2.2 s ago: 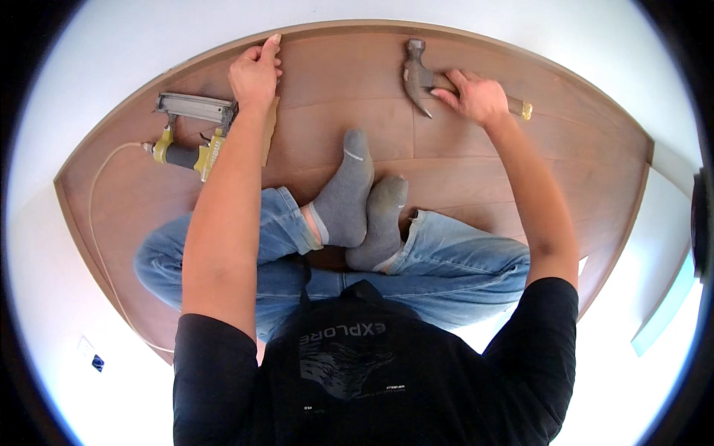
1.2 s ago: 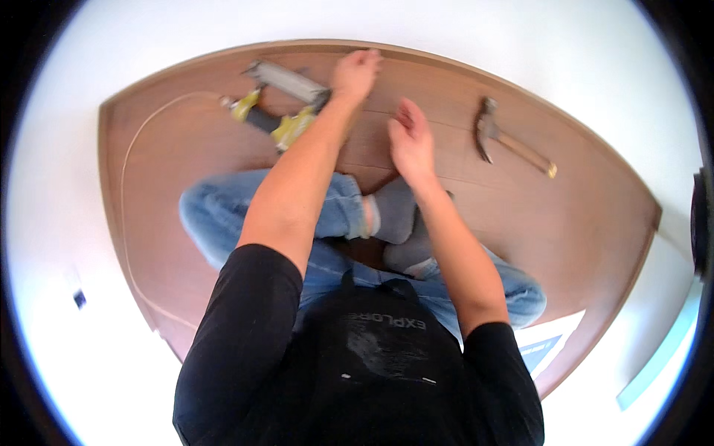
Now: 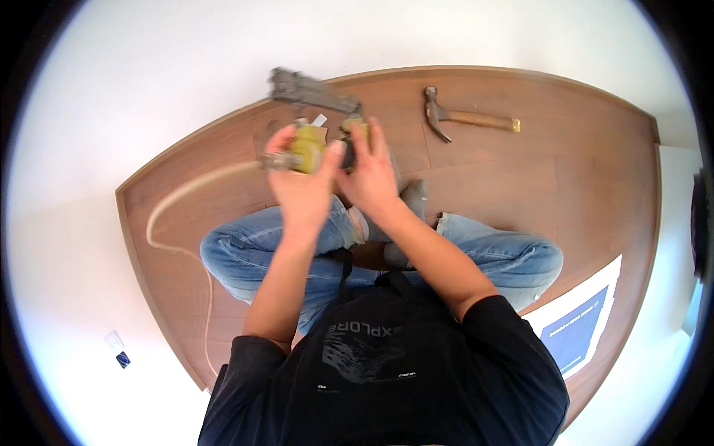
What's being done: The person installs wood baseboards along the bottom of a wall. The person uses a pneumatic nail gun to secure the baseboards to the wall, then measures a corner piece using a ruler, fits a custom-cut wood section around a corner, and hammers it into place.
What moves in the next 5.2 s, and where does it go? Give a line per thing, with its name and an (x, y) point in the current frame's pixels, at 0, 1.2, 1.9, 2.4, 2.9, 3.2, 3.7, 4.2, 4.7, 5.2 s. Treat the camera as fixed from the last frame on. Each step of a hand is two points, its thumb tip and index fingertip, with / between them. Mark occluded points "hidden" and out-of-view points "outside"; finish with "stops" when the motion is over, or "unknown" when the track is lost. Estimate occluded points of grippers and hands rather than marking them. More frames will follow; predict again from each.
claw hammer with wooden handle: (460, 117) (460, 117) (460, 117) (460, 117) (460, 117) (460, 117) (460, 117) (460, 117) (459, 117) (428, 126)
yellow-green pneumatic nail gun: (319, 127) (372, 113) (368, 113) (358, 132) (353, 220) (358, 233) (354, 236) stops
silver strip of nails: (319, 120) (319, 120) (319, 120) (319, 120) (319, 120) (319, 120) (313, 127) (318, 123) (277, 115) (170, 221)
beige air hose: (156, 240) (286, 211) (277, 205) (232, 205) (288, 309) (307, 301) (306, 302) (293, 315) stops
left hand: (338, 146)/(297, 129) (367, 85)/(375, 86) (368, 83)/(376, 87) (359, 121)/(362, 124) (300, 154)/(302, 151) (316, 137)/(302, 129) (323, 143)/(303, 129) (314, 130)/(309, 123) (275, 116)/(279, 113) (179, 220)/(177, 212)
right hand: (337, 168)/(355, 125) (372, 130)/(381, 102) (372, 130)/(379, 102) (387, 156)/(376, 118) (376, 213)/(358, 203) (383, 229)/(361, 219) (388, 240)/(357, 219) (422, 147)/(416, 118) (444, 133)/(443, 108) (424, 145)/(433, 135)

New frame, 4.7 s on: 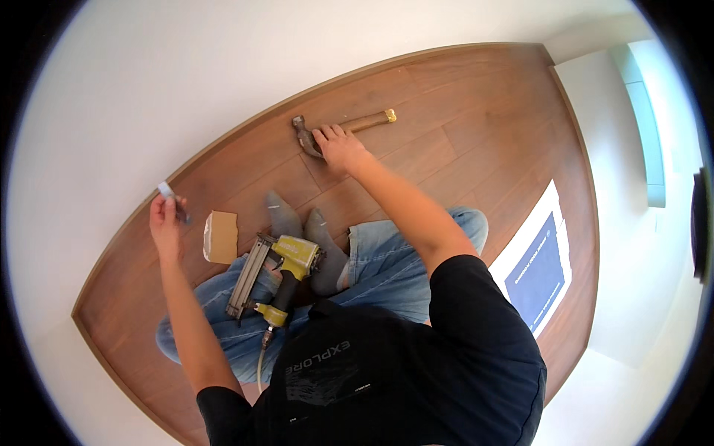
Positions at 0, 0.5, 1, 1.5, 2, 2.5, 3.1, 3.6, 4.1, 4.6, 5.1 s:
claw hammer with wooden handle: (335, 132) (303, 156) (276, 271) (303, 278) (300, 270) (244, 310) (138, 412) (119, 353) (138, 393) hidden hidden
yellow-green pneumatic nail gun: (276, 279) (276, 279) (276, 279) (276, 260) (274, 251) (207, 299) (114, 393) (116, 346) (133, 381) hidden hidden
silver strip of nails: (171, 198) (123, 329) (124, 316) (180, 363) (249, 409) (255, 421) (254, 428) (237, 428) outside (609, 333) outside
beige air hose: (260, 368) (260, 368) (260, 368) (247, 393) (271, 408) (243, 443) outside (202, 437) outside hidden hidden
left hand: (171, 199)/(174, 194) (130, 324)/(126, 318) (128, 322)/(131, 317) (179, 362)/(186, 358) (247, 405)/(253, 399) (257, 420)/(263, 413) (256, 424)/(261, 417) (244, 419)/(249, 416) outside (603, 339)/(600, 317) outside
right hand: (327, 152)/(318, 129) (307, 174)/(312, 161) (287, 276)/(270, 265) (316, 277)/(288, 273) (310, 273)/(297, 262) (272, 331)/(251, 317) (137, 406)/(133, 411) (131, 359)/(127, 350) (140, 398)/(135, 387) unknown

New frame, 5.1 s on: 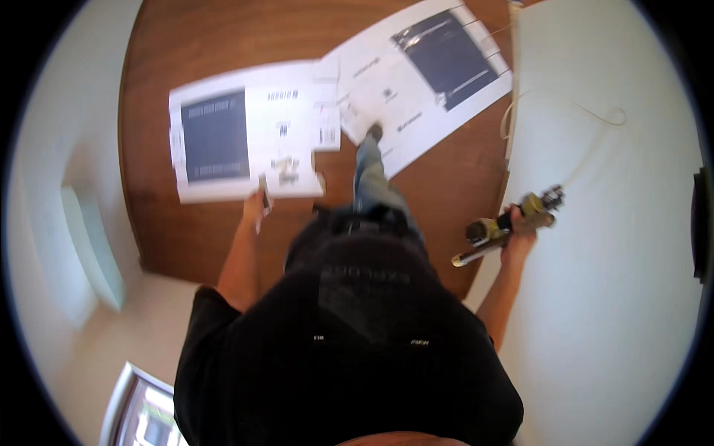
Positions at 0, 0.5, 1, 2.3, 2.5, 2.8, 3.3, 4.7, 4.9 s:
claw hammer with wooden handle: (498, 242) (498, 115) hidden hidden hidden hidden hidden outside outside
yellow-green pneumatic nail gun: (513, 219) (489, 85) (480, 12) outside outside hidden hidden outside outside
silver strip of nails: (264, 193) (234, 161) outside hidden hidden hidden hidden outside outside
beige air hose: (591, 117) (426, 41) (456, 1) outside outside outside outside (459, 5) (455, 9)
left hand: (257, 187)/(264, 195) (233, 165)/(243, 172) outside unknown
right hand: (514, 214)/(517, 208) (479, 105)/(481, 107) (472, 30)/(471, 41) outside outside unknown

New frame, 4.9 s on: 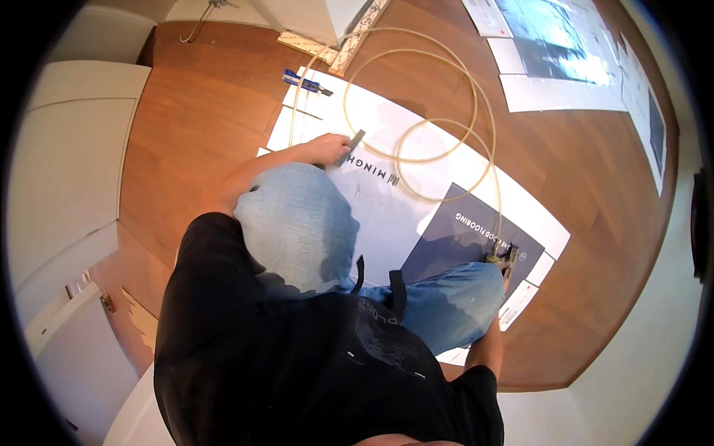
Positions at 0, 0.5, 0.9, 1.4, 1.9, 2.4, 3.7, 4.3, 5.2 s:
claw hammer with wooden handle: (487, 272) (470, 288) (456, 300) stops
yellow-green pneumatic nail gun: (504, 256) (494, 278) stops
long wooden baseboard: (361, 29) (361, 29) (361, 29) (384, 2) (379, 10) (386, 4) (391, 25) (444, 21) (566, 14)
beige air hose: (430, 120) (426, 122) (432, 132) (479, 109) stops
left hand: (349, 149)/(347, 149) (337, 60)/(329, 49) (358, 140)/(368, 137) (320, 88)/(324, 89) (283, 71)/(284, 68) (280, 72)/(282, 68) (282, 71)/(283, 68) (281, 71)/(282, 66) (282, 76)/(281, 74)
right hand: (485, 275)/(490, 274) (447, 286)/(459, 280) (482, 215)/(487, 215) (346, 64)/(370, 61) (335, 70)/(361, 64) (347, 70)/(361, 67) (386, 63)/(364, 60) (435, 77)/(431, 69) (612, 154)/(606, 147)

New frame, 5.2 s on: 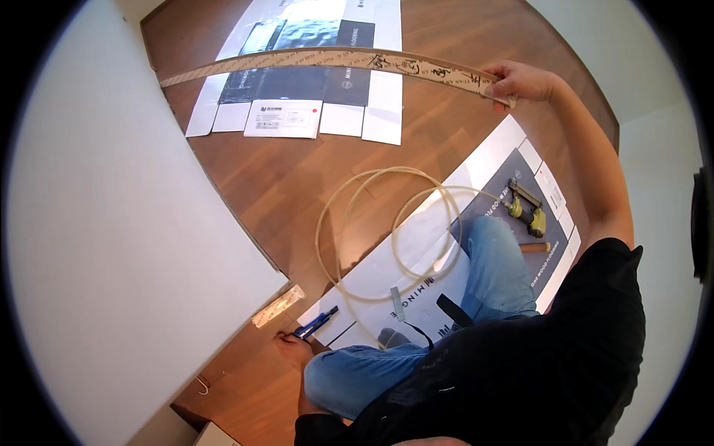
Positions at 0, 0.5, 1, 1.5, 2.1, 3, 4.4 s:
long wooden baseboard: (335, 58) (385, 62) (466, 82) (507, 136) (507, 131) (506, 125) (397, 218)
left hand: (286, 335)/(282, 334) (264, 338)/(260, 334) unknown
right hand: (491, 92)/(477, 86) (536, 100)/(520, 86) (596, 122)/(589, 116) (609, 173)/(607, 170) (619, 196)/(615, 190) (617, 172)/(613, 162) (475, 287)/(465, 283)

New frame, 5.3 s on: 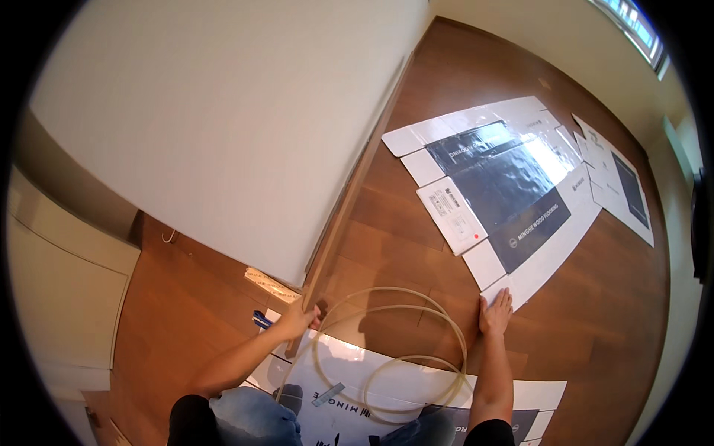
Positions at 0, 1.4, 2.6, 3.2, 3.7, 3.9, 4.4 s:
long wooden baseboard: (348, 201) (356, 145) hidden (304, 265) (340, 278) (351, 278) (341, 278)
short wooden baseboard piece: (271, 285) (271, 285) (283, 267) (275, 272) (277, 283) (309, 332) (339, 359)
left hand: (314, 311)/(316, 309) (328, 225)/(330, 205) (272, 282)/(277, 266) (266, 276)/(266, 270) (270, 286)/(269, 281) (289, 307)/(285, 317) (340, 354)/(346, 370)
right hand: (483, 296)/(504, 286) (411, 400)/(418, 395) (416, 391)/(426, 391) (294, 267)/(308, 257) (328, 303)/(335, 302) (342, 341)/(338, 337) (335, 415)/(358, 398)

